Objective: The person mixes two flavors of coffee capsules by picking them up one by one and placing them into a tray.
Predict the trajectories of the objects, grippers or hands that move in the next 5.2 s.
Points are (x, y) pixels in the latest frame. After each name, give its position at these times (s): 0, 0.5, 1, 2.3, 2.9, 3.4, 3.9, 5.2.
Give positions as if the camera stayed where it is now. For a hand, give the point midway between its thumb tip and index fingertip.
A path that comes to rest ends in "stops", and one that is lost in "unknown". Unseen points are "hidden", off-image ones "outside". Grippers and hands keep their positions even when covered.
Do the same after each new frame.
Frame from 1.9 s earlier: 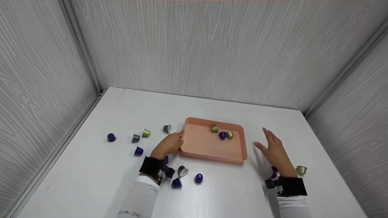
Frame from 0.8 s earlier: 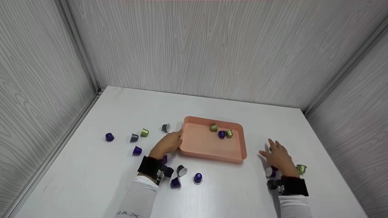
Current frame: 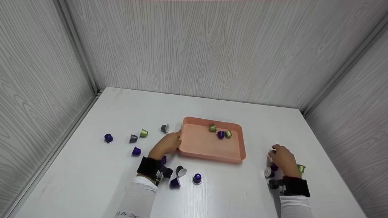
gray coffee capsule: (273, 151) hidden hidden (273, 147) (261, 143) (252, 137) (243, 130) (232, 140)
right hand: (268, 148) (270, 152) (270, 153) (265, 144) (255, 138) (245, 134) (235, 129) (230, 132)

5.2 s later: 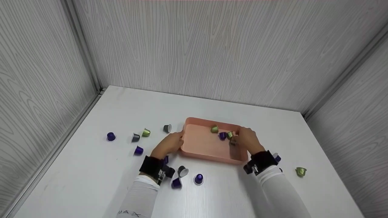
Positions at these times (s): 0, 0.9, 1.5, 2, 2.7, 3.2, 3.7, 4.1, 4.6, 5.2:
right hand: (232, 134) (243, 134) (256, 138) (264, 143) (271, 152) (273, 154) (273, 156) (271, 156) (269, 156) (269, 153)

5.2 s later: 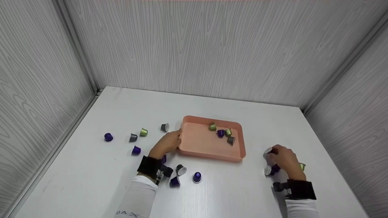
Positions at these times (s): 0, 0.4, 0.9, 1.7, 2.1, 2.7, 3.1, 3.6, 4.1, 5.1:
purple coffee capsule: (271, 151) (269, 149) (259, 143) (232, 130) (221, 127) (213, 129) (211, 133) stops
right hand: (268, 149) (265, 148) (254, 141) (228, 130) (217, 127) (210, 131) (207, 132) (214, 131) (220, 135) (234, 140)

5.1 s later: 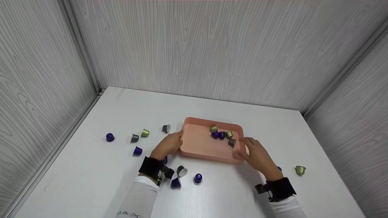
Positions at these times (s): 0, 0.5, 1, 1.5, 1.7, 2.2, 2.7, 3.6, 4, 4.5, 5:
purple coffee capsule: (279, 169) (279, 169) (279, 169) (279, 169) (279, 169) (279, 169) (278, 168) (277, 167) (275, 166) (272, 162) (268, 157)
right hand: (235, 143) (244, 142) (252, 141) (261, 147) (264, 150) (271, 159) (274, 165) (273, 165) (272, 162) (269, 159) (264, 155)

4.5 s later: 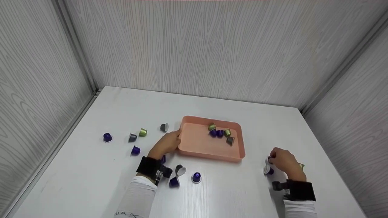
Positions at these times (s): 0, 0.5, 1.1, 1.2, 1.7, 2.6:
purple coffee capsule: (270, 160) (266, 154) (259, 147) (256, 145) (239, 135) (213, 122)
right hand: (267, 156) (262, 152) (254, 144) (251, 143) (234, 133) (210, 118)

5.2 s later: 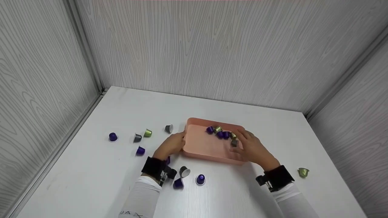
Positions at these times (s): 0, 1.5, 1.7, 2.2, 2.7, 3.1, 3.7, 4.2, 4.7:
dark purple coffee capsule with silver lid: (273, 173) (273, 173) (273, 173) (273, 173) (273, 170) (272, 170) (271, 169) (270, 168) (266, 166)
right hand: (229, 137) (261, 159) (262, 163) (268, 167) (268, 169) (269, 168) (268, 168) (266, 166) (261, 164)

